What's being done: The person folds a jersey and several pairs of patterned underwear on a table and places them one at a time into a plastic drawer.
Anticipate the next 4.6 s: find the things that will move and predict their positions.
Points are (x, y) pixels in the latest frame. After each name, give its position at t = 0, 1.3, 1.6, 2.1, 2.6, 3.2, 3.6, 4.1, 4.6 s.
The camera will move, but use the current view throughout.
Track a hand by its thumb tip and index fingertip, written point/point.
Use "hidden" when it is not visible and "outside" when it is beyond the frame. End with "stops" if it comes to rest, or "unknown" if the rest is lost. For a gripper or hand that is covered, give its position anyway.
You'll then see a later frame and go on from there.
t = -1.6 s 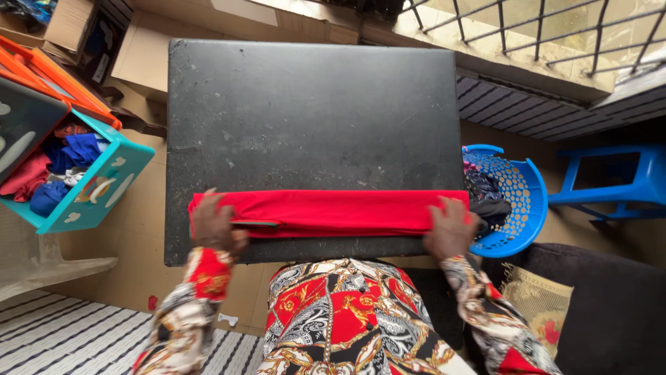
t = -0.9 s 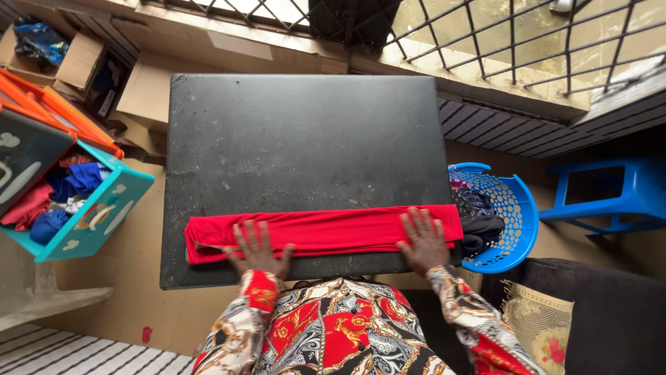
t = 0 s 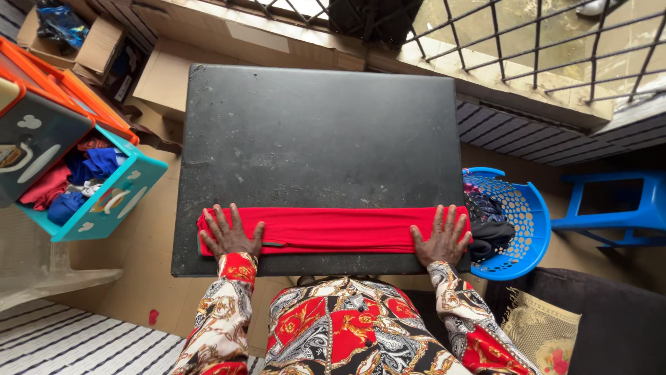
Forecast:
red jersey: (333, 229) (350, 232) (347, 235) (355, 231) (359, 232) (369, 229) (387, 231) (399, 229) (397, 229)
left hand: (263, 224)/(231, 205) (251, 227)/(240, 219) (274, 237)/(256, 214) (289, 248)/(277, 217) (289, 256)/(282, 221) (283, 237)/(275, 234) (323, 239)/(314, 234) (344, 247)/(332, 214) (347, 253)/(341, 219)
right hand: (412, 227)/(442, 206) (249, 264)/(261, 231) (294, 232)/(289, 220) (306, 227)/(317, 213) (281, 248)/(294, 218) (302, 238)/(316, 215) (339, 212)/(324, 214) (369, 222)/(379, 203) (330, 247)/(344, 212)

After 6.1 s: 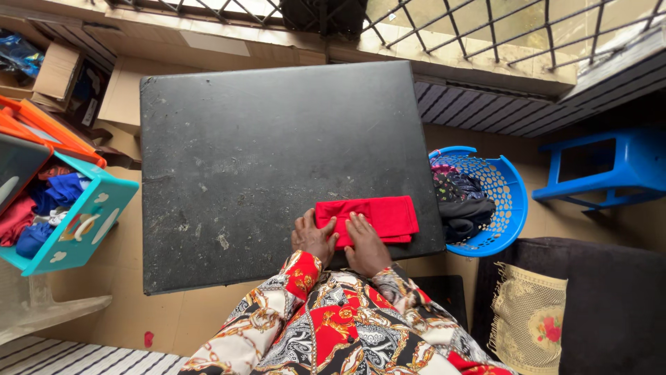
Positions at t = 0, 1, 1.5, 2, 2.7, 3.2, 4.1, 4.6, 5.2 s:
red jersey: (367, 220) (367, 223) (356, 242) (275, 284) outside (55, 318) (40, 197) (44, 197) (43, 191)
left hand: (337, 236)/(335, 219) (343, 226)/(334, 219) (346, 256)/(340, 238) (258, 278)/(257, 270) outside/(73, 373) (59, 329)/(62, 326) outside outside outside
right hand: (347, 248)/(348, 220) (394, 221)/(401, 209) (374, 245)/(382, 205) (270, 278)/(265, 260) (110, 370)/(109, 350) (60, 311)/(61, 302) (46, 195)/(47, 188) (44, 185)/(44, 180) (28, 167)/(48, 177)

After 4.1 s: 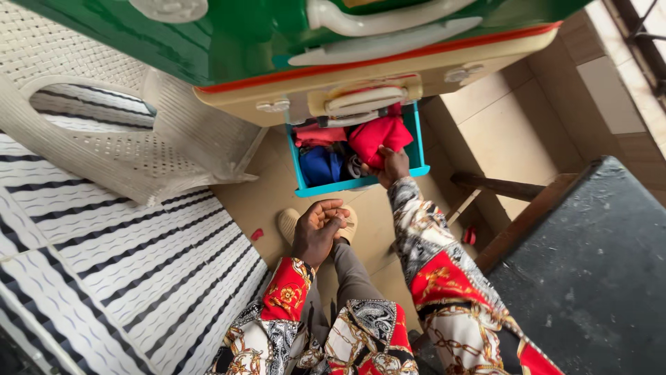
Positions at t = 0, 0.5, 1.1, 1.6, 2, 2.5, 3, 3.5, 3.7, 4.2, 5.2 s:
red jersey: (380, 139) (375, 133) (382, 130) (393, 130) hidden hidden hidden (414, 129) stops
left hand: (340, 215)/(340, 203) (338, 210)/(338, 199) (339, 213)/(340, 203) (337, 219)/(339, 210) (341, 223)/(343, 213) (337, 212)/(344, 209) (357, 257)/(360, 266) outside outside outside outside
right hand: (387, 144)/(390, 135) (387, 125)/(389, 119) (402, 107)/(395, 121) (409, 114)/(405, 117) (391, 118)/(394, 111) (409, 159)/(405, 157) (401, 305)/(404, 297) outside outside outside outside

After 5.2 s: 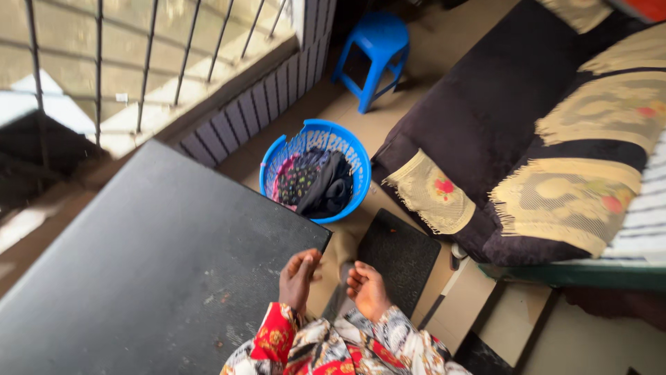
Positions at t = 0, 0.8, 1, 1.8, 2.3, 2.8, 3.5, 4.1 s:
black underwear with colorful print: (298, 181) (298, 181) (305, 171) (315, 135) (311, 202) (273, 304) (278, 279) (285, 247)
left hand: (310, 257)/(315, 253) (318, 163)/(304, 159) (320, 166)/(308, 165) (325, 171)/(311, 163) (272, 225)/(280, 220) (237, 308)/(247, 302) (265, 288)/(265, 272) (207, 293)/(203, 278)
right hand: (361, 269)/(359, 265) (334, 156)/(334, 153) (320, 158)/(317, 148) (321, 145)/(320, 141) (306, 258)/(287, 240) (267, 309)/(238, 299) (285, 245)/(282, 239) (309, 196)/(297, 188)

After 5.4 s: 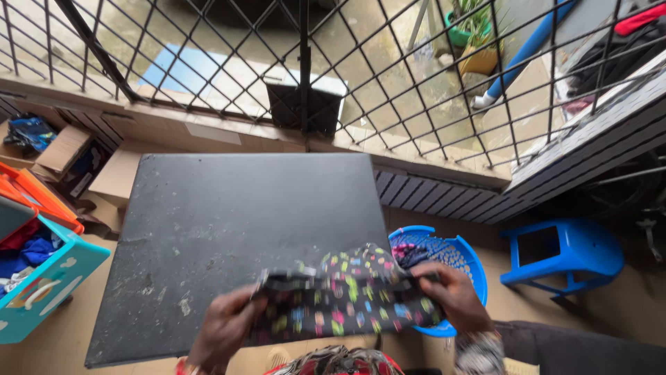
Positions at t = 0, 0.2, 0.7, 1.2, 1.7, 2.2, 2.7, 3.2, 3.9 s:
black underwear with colorful print: (346, 302) (326, 333) (306, 254) (316, 242) (313, 243) (318, 255) (324, 277) (322, 257) (321, 255)
left hand: (262, 299)/(272, 292) (242, 312)/(253, 302) (271, 249)/(256, 226) (302, 309)/(281, 280) (276, 315)/(270, 311) (278, 327)/(276, 320) (268, 351)/(270, 339) (263, 254)/(260, 251) (274, 275)/(264, 275)
right hand: (424, 284)/(417, 275) (431, 304)/(424, 291) (350, 236)/(352, 227) (346, 292)/(348, 260) (375, 286)/(381, 275) (376, 299)/(385, 290) (401, 341)/(386, 330) (382, 246)/(380, 246) (376, 263)/(380, 260)

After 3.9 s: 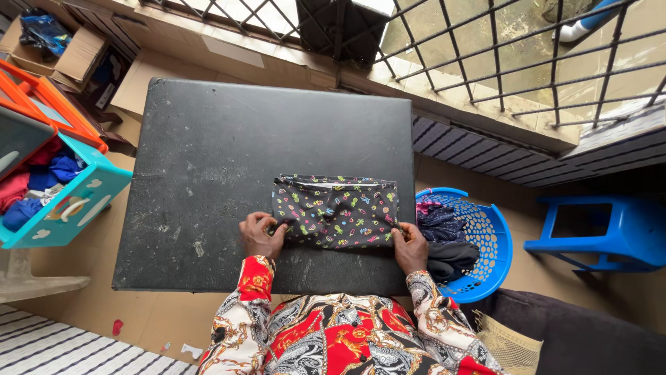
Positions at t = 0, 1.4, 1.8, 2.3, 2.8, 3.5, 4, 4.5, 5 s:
black underwear with colorful print: (336, 211) (336, 250) (338, 252) (340, 256) (339, 253) (340, 250) (339, 240) (335, 259) (340, 251)
left hand: (284, 226)/(274, 224) (283, 222)/(281, 214) (286, 222)/(283, 219) (309, 227)/(312, 212) (323, 256)/(313, 222) (297, 241)/(292, 215) (284, 212)/(286, 207) (280, 259)/(282, 253) (283, 230)/(288, 228)
right hand: (394, 230)/(399, 225) (385, 222)/(388, 217) (390, 219)/(393, 220) (370, 226)/(368, 220) (362, 238)/(384, 212) (384, 239)/(393, 216) (388, 220)/(388, 212) (389, 271)/(382, 263) (400, 243)/(395, 235)

